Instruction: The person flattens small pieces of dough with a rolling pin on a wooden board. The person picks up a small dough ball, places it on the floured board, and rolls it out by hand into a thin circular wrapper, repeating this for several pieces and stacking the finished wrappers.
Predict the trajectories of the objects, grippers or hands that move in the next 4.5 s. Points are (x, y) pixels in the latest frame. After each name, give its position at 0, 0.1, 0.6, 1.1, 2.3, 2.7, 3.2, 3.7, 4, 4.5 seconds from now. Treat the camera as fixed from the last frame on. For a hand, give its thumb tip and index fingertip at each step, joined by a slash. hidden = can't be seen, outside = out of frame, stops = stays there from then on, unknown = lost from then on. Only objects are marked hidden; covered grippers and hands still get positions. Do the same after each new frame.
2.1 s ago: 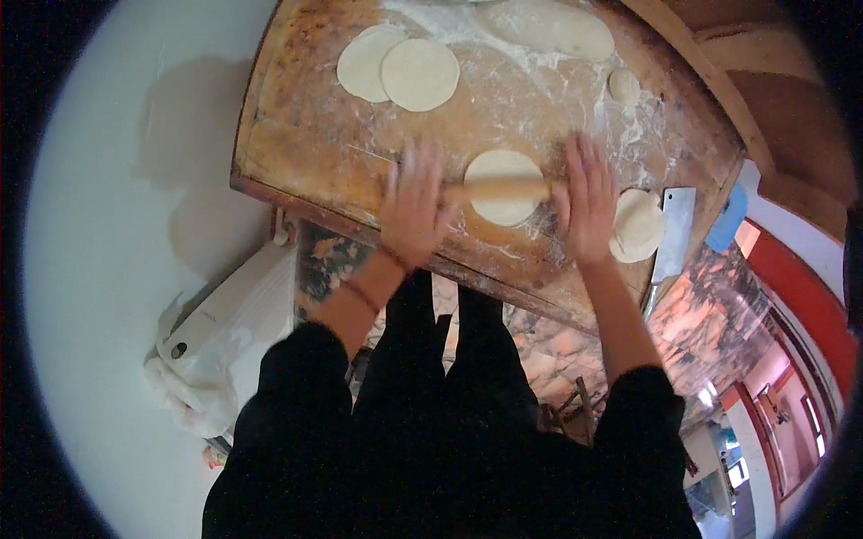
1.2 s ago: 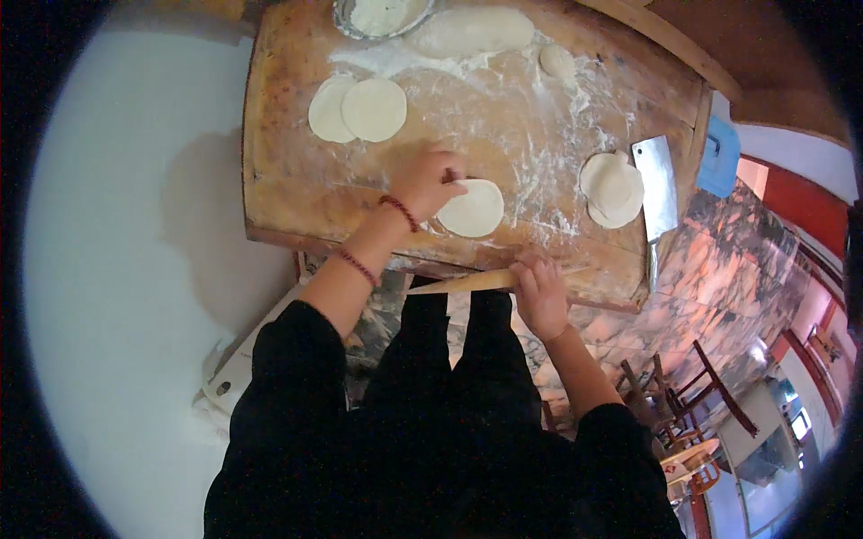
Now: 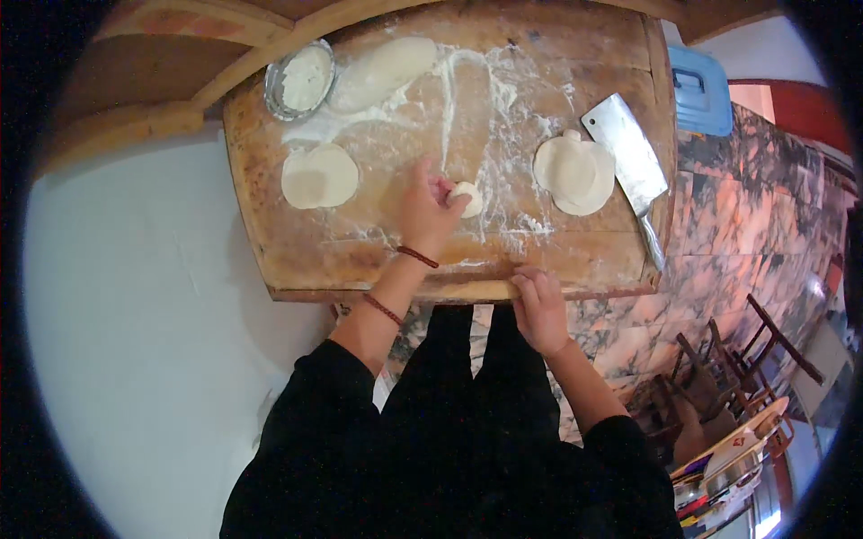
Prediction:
wooden rolling pin: (483, 290) (481, 295) (491, 302) (505, 280) (480, 311) (450, 293) (405, 212) (420, 245) (418, 247) (414, 229)
small dough piece / round wrapper: (465, 199) (469, 208) (490, 211) hidden (491, 245) (393, 222) (400, 214) (405, 223) (407, 228) (409, 222)
left hand: (468, 198)/(435, 163) (475, 207)/(442, 166) (497, 163)/(473, 119) (532, 184)/(510, 133) (474, 260)/(483, 252) (368, 250)/(365, 232) (365, 226)/(323, 215) (398, 260)/(353, 242) (386, 256)/(350, 238) (378, 245)/(340, 233)
right hand: (521, 298)/(516, 277) (518, 303)/(512, 284) (526, 310)/(522, 293) (536, 294)/(535, 274) (515, 319)/(509, 302) (486, 293)/(470, 275) (417, 193)/(402, 150) (453, 199)/(439, 158) (457, 209)/(446, 168) (453, 203)/(433, 162)

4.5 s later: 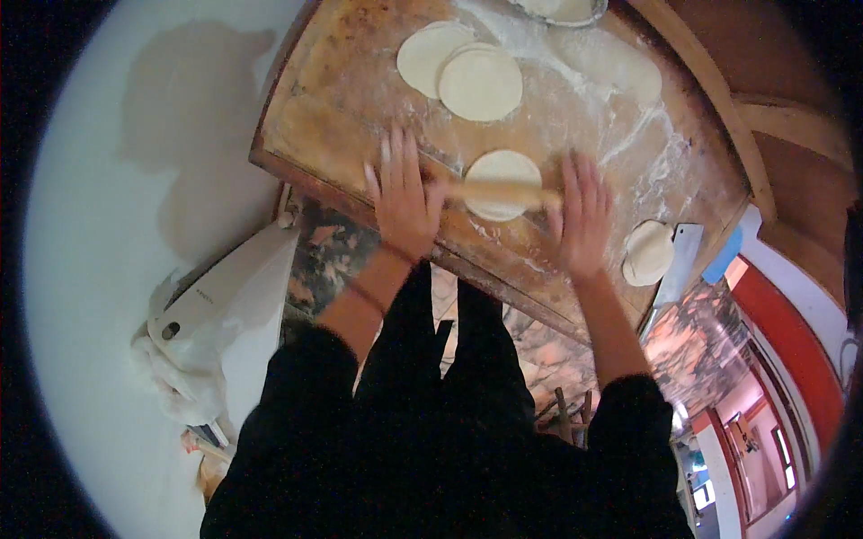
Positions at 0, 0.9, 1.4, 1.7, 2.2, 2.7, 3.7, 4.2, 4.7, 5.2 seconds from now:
wooden rolling pin: (496, 194) (512, 164) (518, 183) (534, 276) (623, 214) (635, 189) stops
small dough piece / round wrapper: (503, 186) (514, 186) (522, 197) (522, 201) (507, 214) (541, 137) (541, 137) (544, 159) (527, 163) hidden
steel cleaver: (680, 267) (680, 267) (680, 267) (680, 267) (680, 267) (665, 259) (708, 219) stops
thick stack of dough wrappers: (647, 252) (647, 252) (647, 252) (647, 252) (647, 252) (647, 252) (624, 246) (648, 261) (565, 180) (557, 186)
left hand: (445, 182)/(413, 139) (455, 149)/(419, 105) (472, 186)/(443, 139) (513, 185)/(519, 153) (507, 194)/(507, 181) (518, 142)/(525, 125) (500, 163)/(504, 154) (523, 146)/(505, 127) (515, 134)/(512, 137) (561, 182)/(549, 155)
right hand: (553, 201)/(574, 160) (565, 179)/(589, 139) (563, 194)/(572, 161) (574, 289)/(580, 276) (593, 275)/(609, 263) (640, 312)/(652, 310) (620, 248)/(632, 255) (637, 258)/(649, 261) (567, 188)/(583, 177) (593, 193)/(588, 185)

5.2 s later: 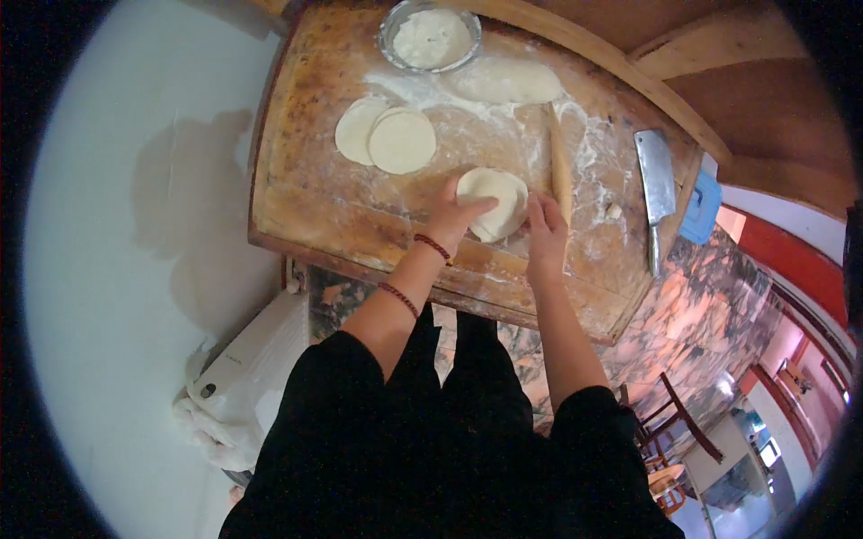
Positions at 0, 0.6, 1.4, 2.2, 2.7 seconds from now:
round dough wrapper: (402, 141) (402, 141) (464, 147) (494, 224) (516, 255)
thick stack of dough wrappers: (492, 205) (476, 229) (503, 219) (488, 218) (512, 248)
small pile of overlapping dough wrappers: (361, 131) (361, 131) (427, 158) (463, 143) (471, 160)
left hand: (495, 200)/(484, 180) (342, 129)/(332, 125) (450, 144)/(413, 138) (448, 148)/(424, 121) (468, 165)/(446, 138)
right hand: (531, 199)/(527, 193) (501, 217)/(486, 205) (511, 215)/(510, 201) (533, 198)/(500, 190) (544, 232)/(521, 225)

